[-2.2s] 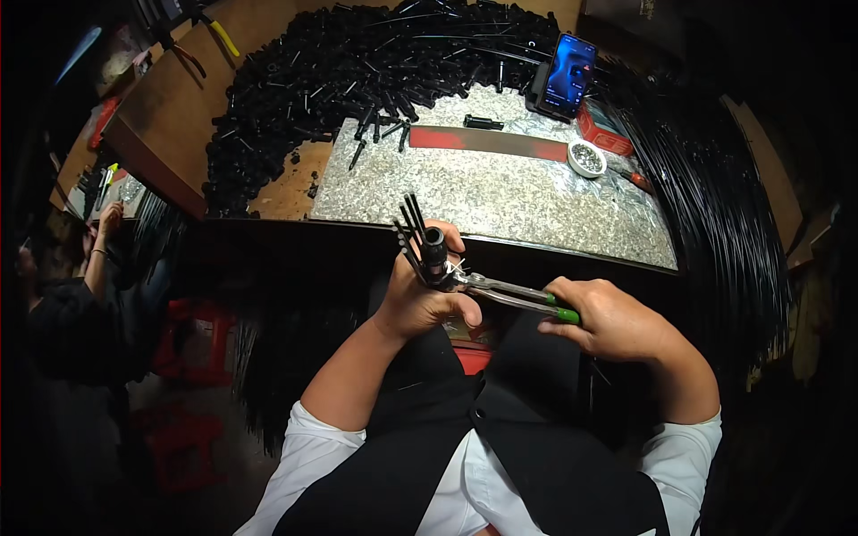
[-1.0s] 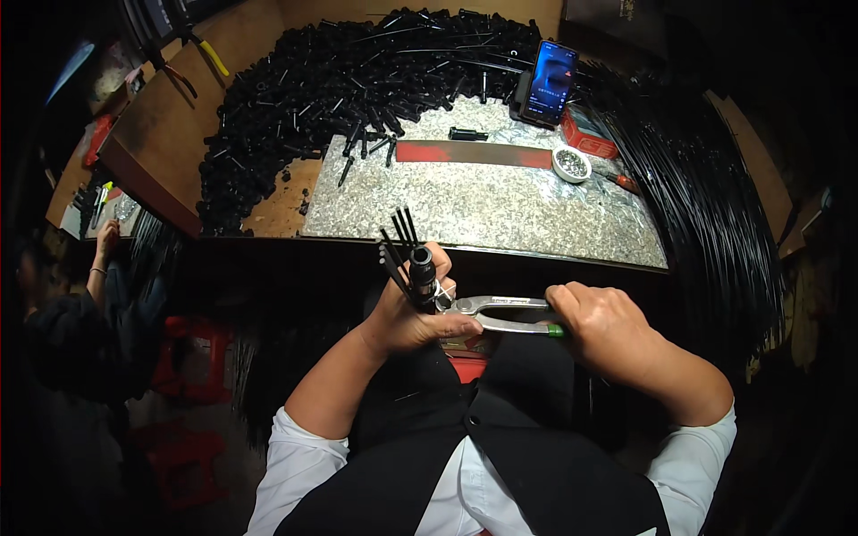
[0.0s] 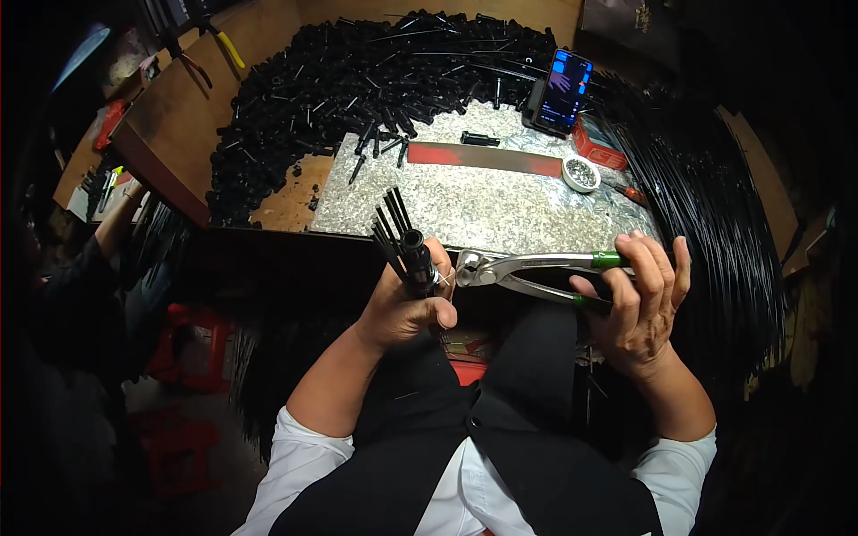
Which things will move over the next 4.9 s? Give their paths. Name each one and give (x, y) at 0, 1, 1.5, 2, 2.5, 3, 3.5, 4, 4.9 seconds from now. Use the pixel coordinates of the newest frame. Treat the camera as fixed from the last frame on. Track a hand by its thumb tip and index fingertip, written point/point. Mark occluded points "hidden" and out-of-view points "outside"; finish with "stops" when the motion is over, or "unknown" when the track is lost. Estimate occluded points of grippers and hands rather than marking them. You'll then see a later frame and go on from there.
green-handled metal pincers: (543, 276) (525, 314) (528, 372) (514, 342) (513, 324) (540, 307) (533, 316) (527, 313) (573, 146)
bundle of black umbrella ribs: (410, 256) (410, 275) (437, 313) (418, 273) (430, 255) (461, 268) (464, 273) (455, 261) (409, 287)
left hand: (450, 320)/(440, 283) (447, 343)/(433, 293) (455, 381)/(482, 317) (444, 348)/(470, 279) (448, 335)/(476, 272) (499, 334)/(497, 277) (499, 340)/(486, 292) (498, 330)/(489, 289) (462, 346)/(450, 267)
right hand: (584, 276)/(613, 268) (578, 323)/(598, 313) (556, 427)/(545, 403) (556, 372)/(553, 374) (557, 359)/(549, 354) (571, 334)/(565, 278) (576, 349)/(539, 309) (535, 338)/(545, 325) (598, 176)/(598, 174)

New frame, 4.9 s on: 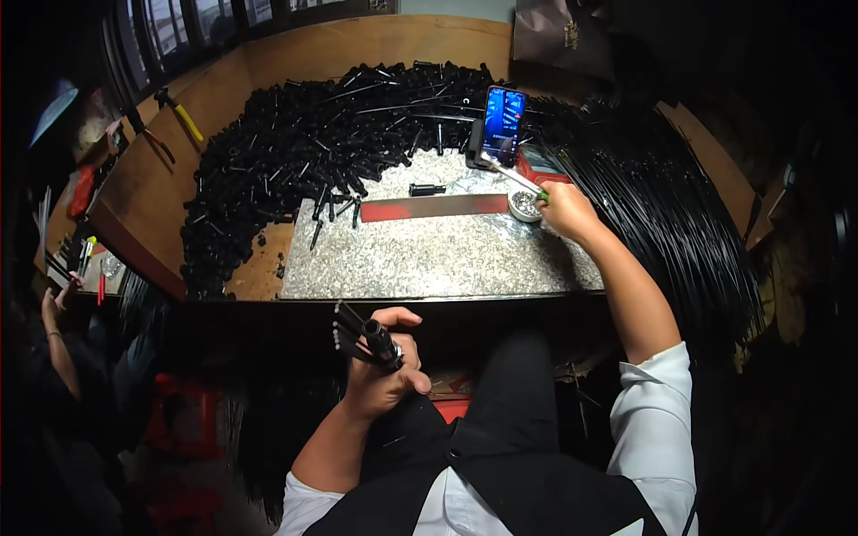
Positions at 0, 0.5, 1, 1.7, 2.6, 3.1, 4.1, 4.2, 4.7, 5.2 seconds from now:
green-handled metal pincers: (516, 178) (494, 191) (496, 186) (523, 237) (488, 286) (467, 315) (463, 328) (465, 331) (454, 350) (437, 303)
bundle of black umbrella ribs: (374, 342) (375, 344) (378, 342) (400, 327) (392, 338) (388, 341) (382, 342) (382, 342) (384, 340) (377, 336)
left hand: (429, 389)/(410, 318) (431, 385)/(410, 318) (435, 380)/(414, 317) (459, 369)/(425, 294) (452, 369)/(429, 304) (431, 382)/(416, 301) (424, 381)/(408, 301) (424, 379)/(408, 299) (436, 373)/(413, 302) (423, 382)/(417, 301)
right hand: (544, 203)/(543, 200) (530, 202)/(530, 200) (523, 202)/(529, 199) (477, 281)/(467, 286) (446, 328)/(447, 325) (424, 355)/(421, 346) (419, 354)/(419, 350) (419, 353)/(419, 350) (420, 365)/(427, 352) (418, 358)/(406, 337)

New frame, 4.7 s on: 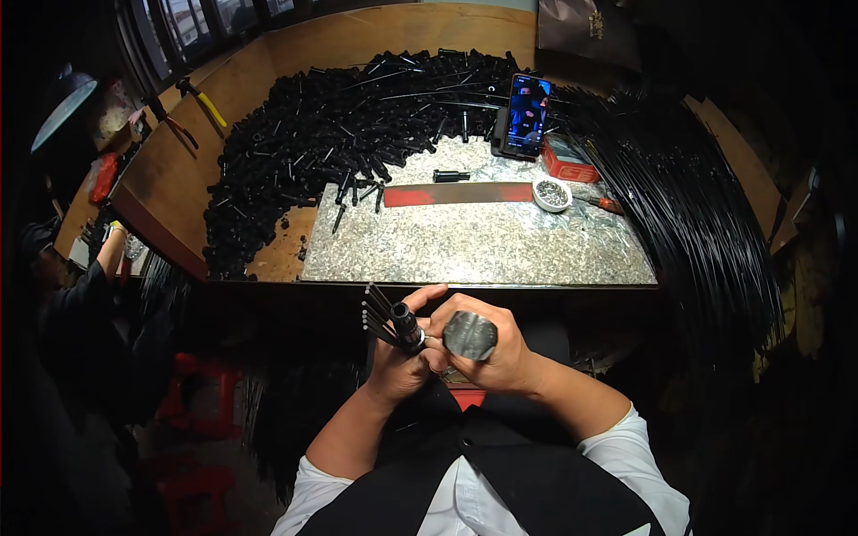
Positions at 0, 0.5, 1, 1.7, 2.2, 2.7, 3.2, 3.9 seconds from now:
green-handled metal pincers: (469, 338) (451, 290) (463, 313) (468, 330) (469, 338) (472, 342) stops
bundle of black umbrella ribs: (399, 324) (393, 320) (361, 310) (389, 313) (389, 316) (390, 321) (396, 323) (373, 323)
left hand: (449, 359)/(432, 288) (435, 368)/(435, 287) (407, 352)/(410, 286) (439, 361)/(433, 299) (456, 357)/(432, 297) (457, 375)/(443, 315) (463, 378)/(445, 317) (426, 374)/(436, 314)
right hand: (434, 351)/(441, 337) (432, 343)/(420, 322) (521, 346)/(485, 292) (536, 321)/(500, 286) (525, 340)/(493, 299) (524, 345)/(491, 300) (534, 340)/(497, 305) (533, 350)/(493, 306)

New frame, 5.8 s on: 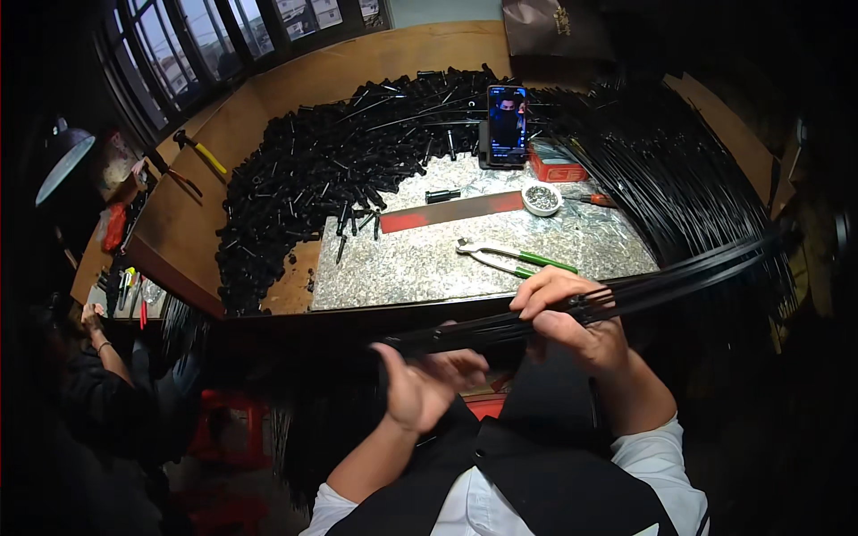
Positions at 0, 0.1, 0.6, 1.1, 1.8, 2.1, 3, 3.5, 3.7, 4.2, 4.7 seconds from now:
bundle of black umbrella ribs: (576, 307) (570, 307) (444, 360) (459, 327) (457, 308) (443, 308) (450, 300) (449, 310) (451, 313) (455, 309) (458, 307)
round black plastic umbrella cap: hidden hidden hidden hidden hidden hidden hidden (379, 225) (396, 233) (406, 236) (429, 247)
left hand: (358, 342)/(438, 327) (431, 377)/(482, 370) (401, 323)/(374, 274) (441, 299)/(441, 293) (447, 285)/(450, 281) (434, 278)/(440, 271) (294, 255)/(296, 247) (387, 238)/(378, 212) (391, 247)/(390, 216) (407, 253)/(403, 218) (424, 277)/(425, 231)
right hand: (534, 326)/(525, 321) (504, 341)/(508, 332) (451, 408)/(468, 391) (453, 335)/(461, 325) (461, 322)/(458, 314) (451, 308)/(439, 296) (445, 290)/(445, 283) (441, 299)/(440, 291) (440, 295)/(444, 294) (447, 294)/(442, 286) (452, 297)/(440, 285)

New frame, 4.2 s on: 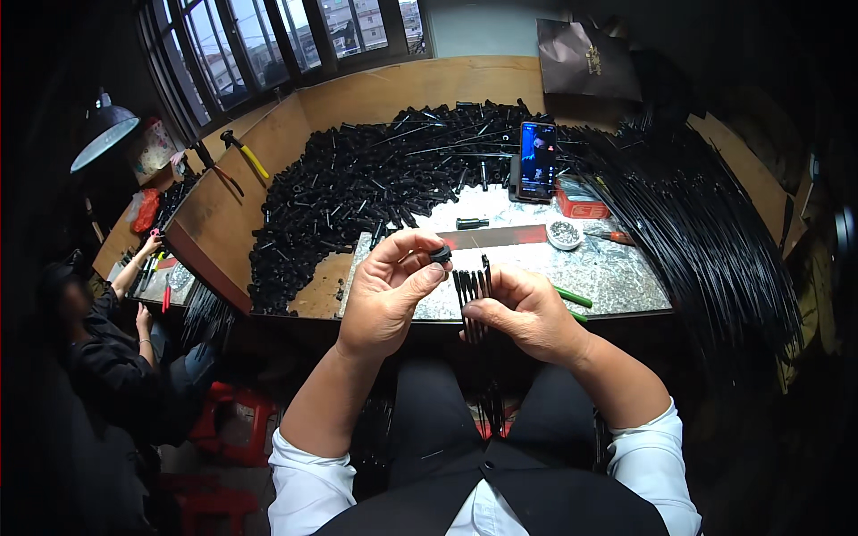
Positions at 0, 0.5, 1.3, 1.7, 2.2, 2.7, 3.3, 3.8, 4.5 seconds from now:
bundle of black umbrella ribs: (476, 324) (479, 321) (468, 326) (463, 328) (461, 348) (463, 356) (458, 314) (452, 351) (456, 361)
round black plastic umbrella cap: (440, 255) (460, 266) (460, 279) (450, 278) (457, 298) (453, 306) (436, 261) (426, 299) (425, 320)
left hand: (440, 270)/(439, 239) (453, 291)/(458, 252) (446, 296)/(450, 275) (443, 294)/(455, 259) (440, 316)/(461, 284) (440, 321)/(461, 294) (453, 283)/(442, 254) (435, 315)/(429, 286) (435, 335)/(434, 309)
right hand: (471, 311)/(467, 303) (475, 314)/(465, 302) (468, 313)/(464, 324) (466, 312)/(452, 317) (469, 329)/(454, 343) (459, 342)/(458, 343) (448, 300)/(464, 296) (442, 329)/(457, 328) (439, 350)/(449, 346)

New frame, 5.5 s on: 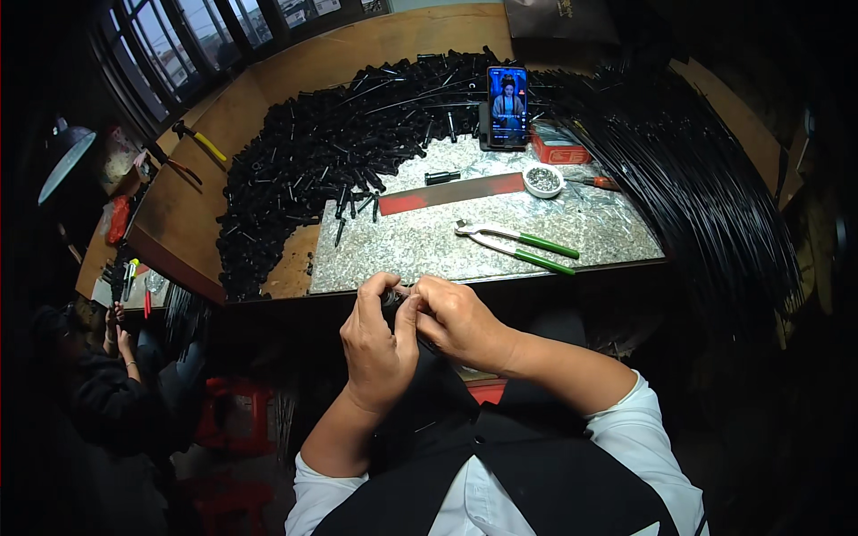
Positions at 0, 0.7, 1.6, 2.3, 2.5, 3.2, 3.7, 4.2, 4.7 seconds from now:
green-handled metal pincers: (512, 244) (512, 244) (497, 234) (490, 257) (483, 273) (481, 303) (487, 363) stops
bundle of black umbrella ribs: (406, 314) (387, 305) (381, 309) (405, 314) (408, 317) (406, 320) (413, 333) stops
round black plastic umbrella cap: (394, 300) (383, 293) (375, 301) (402, 306) (406, 311) (403, 316) (409, 332) (406, 336) (403, 330)
left hand: (410, 298)/(393, 275) (399, 286)/(369, 261) (405, 291)/(394, 294) (454, 333)/(406, 272) (453, 329)/(406, 272) (456, 325)/(430, 297) (441, 364)/(444, 328) (430, 384)/(441, 333) (442, 374)/(438, 328)
right hand: (408, 315)/(421, 307) (419, 322)/(433, 308) (516, 253)/(531, 244) (518, 258)/(529, 229) (518, 267)/(523, 236) (518, 304)/(542, 290) (512, 408)/(507, 368) (520, 400)/(518, 391) (523, 386)/(521, 378)

